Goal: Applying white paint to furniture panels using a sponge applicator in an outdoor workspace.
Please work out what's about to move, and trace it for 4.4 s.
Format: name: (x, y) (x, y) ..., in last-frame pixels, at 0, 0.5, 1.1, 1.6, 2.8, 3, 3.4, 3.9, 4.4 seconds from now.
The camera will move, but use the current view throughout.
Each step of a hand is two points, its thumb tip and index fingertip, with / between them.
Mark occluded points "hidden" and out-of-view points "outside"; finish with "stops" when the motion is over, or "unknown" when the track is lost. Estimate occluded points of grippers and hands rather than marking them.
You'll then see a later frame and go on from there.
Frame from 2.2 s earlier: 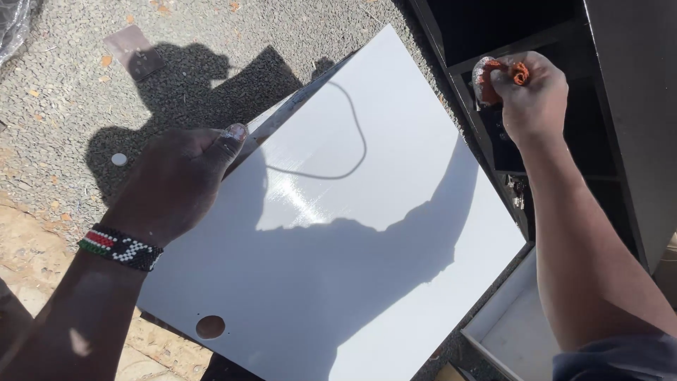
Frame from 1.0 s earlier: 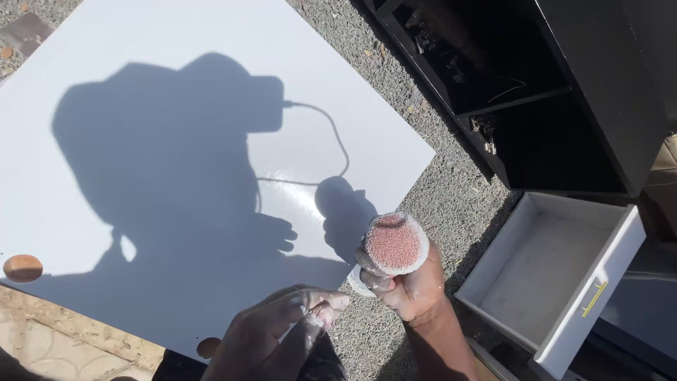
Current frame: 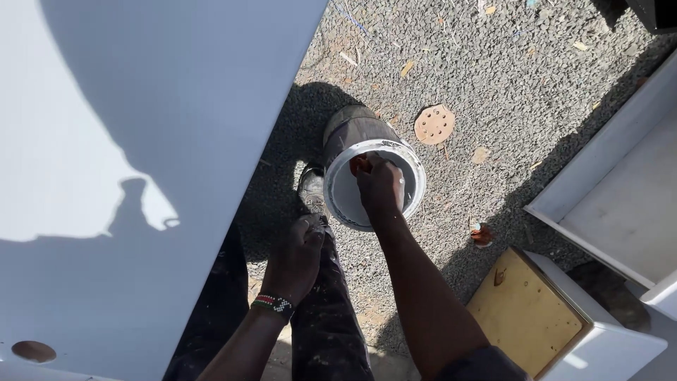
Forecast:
orange sponge paint applicator: (363, 165) (365, 183) (364, 177) (361, 182) (404, 179) (387, 198) (366, 186) (367, 193) (369, 206)
left hand: (323, 229)/(320, 219) (321, 225)/(320, 217) (315, 200)/(317, 178) (313, 190)/(318, 167) (332, 210)/(330, 195) (320, 201)/(321, 186) (325, 203)/(327, 186) stops
right hand: (359, 172)/(364, 157) (375, 180)/(377, 184) (367, 186)/(371, 184) (371, 183)/(373, 183) (419, 179)/(412, 175) (399, 203)/(391, 186) (373, 189)/(370, 178) (370, 181)/(372, 192) (360, 196)/(362, 206)

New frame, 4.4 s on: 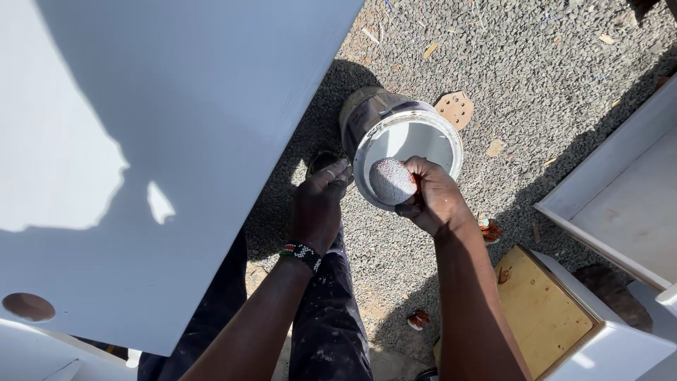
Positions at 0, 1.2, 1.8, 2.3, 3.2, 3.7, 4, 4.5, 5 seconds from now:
orange sponge paint applicator: (394, 182) (392, 140) (384, 171) (400, 174) hidden outside hidden hidden outside
left hand: (349, 177)/(351, 161) (339, 177)/(343, 162) (351, 174)/(353, 162) (359, 188)/(358, 177) unknown
right hand: (385, 171)/(386, 181) (386, 144)/(392, 135) (393, 170)/(392, 162) (392, 163)/(393, 163) unknown

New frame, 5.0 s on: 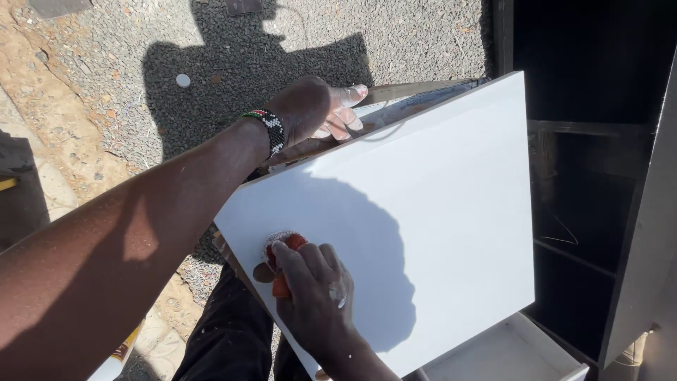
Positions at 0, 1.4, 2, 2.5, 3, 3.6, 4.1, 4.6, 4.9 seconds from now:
orange sponge paint applicator: (284, 256) (295, 198) (297, 187) (482, 74) (366, 133) (251, 288) (473, 366) (400, 333) (393, 305)
left hand: (363, 88)/(359, 132) (359, 75)/(358, 130) (350, 58)/(354, 67) (337, 38)/(364, 129) (58, 52)/(199, 67) (77, 256)/(103, 253) outside outside/(389, 378) outside/(380, 368)
right hand: (286, 280)/(277, 249) (308, 198)/(298, 177) (304, 179)/(297, 176) (499, 76)/(475, 97) (361, 116)/(370, 134) (259, 277)/(259, 269) (488, 367)/(479, 355) (402, 338)/(401, 323) (394, 305)/(392, 305)

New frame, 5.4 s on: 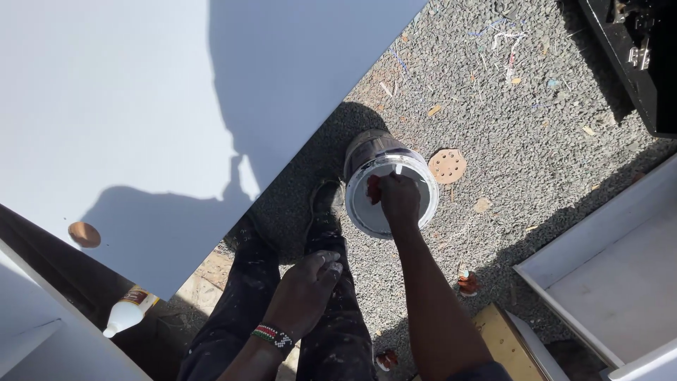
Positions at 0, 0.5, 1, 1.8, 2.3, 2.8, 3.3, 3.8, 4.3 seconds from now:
orange sponge paint applicator: (374, 188) (373, 194) (454, 170) outside outside outside outside outside outside
left hand: (338, 267)/(338, 255) (345, 268)/(345, 255) (226, 217)/(238, 238) outside outside outside outside outside outside
right hand: (386, 187)/(374, 192) (384, 195)/(387, 195) (471, 176)/(441, 169) outside outside outside outside outside outside

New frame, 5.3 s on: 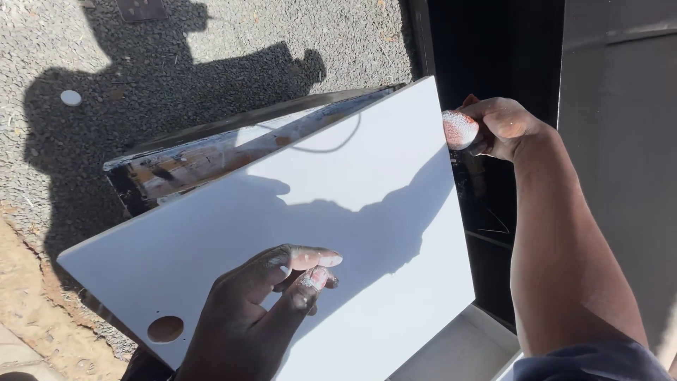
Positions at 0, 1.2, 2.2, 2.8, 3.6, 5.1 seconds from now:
orange sponge paint applicator: (460, 128) outside (355, 325) (356, 323) (357, 327) outside
left hand: (305, 282)/(336, 262) outside outside outside/(332, 380) outside outside
right hand: (456, 114)/(469, 108) outside (357, 333)/(356, 317) (354, 328)/(351, 324) (356, 332)/(350, 329) outside/(385, 370)

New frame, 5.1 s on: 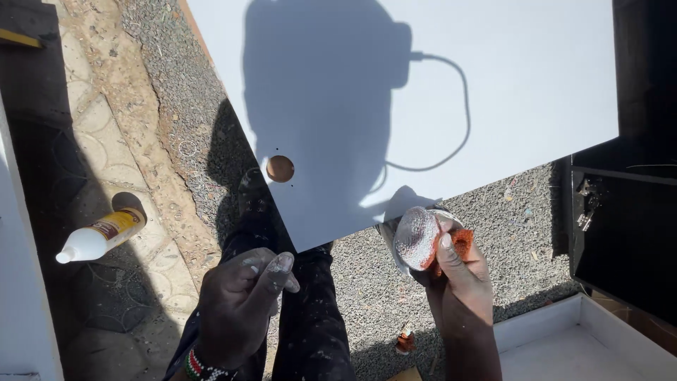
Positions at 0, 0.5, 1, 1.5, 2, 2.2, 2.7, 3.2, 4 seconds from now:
orange sponge paint applicator: (422, 239) (293, 240) (308, 233) outside (323, 206) (610, 86) (196, 242) (420, 224) (416, 230)
left hand: (282, 256)/(292, 293) (160, 209)/(194, 234) (172, 191)/(197, 179) (194, 185)/(212, 168) (176, 124)/(178, 121) (183, 134)/(198, 128) (171, 126)/(179, 120) (283, 193)/(291, 183) (392, 307)/(388, 299)
right hand: (443, 245)/(439, 221) (286, 243)/(293, 225) (305, 235)/(307, 222) outside (322, 205)/(322, 195) (625, 71)/(612, 76) (193, 250)/(200, 226) (432, 232)/(432, 224) (415, 234)/(415, 224)

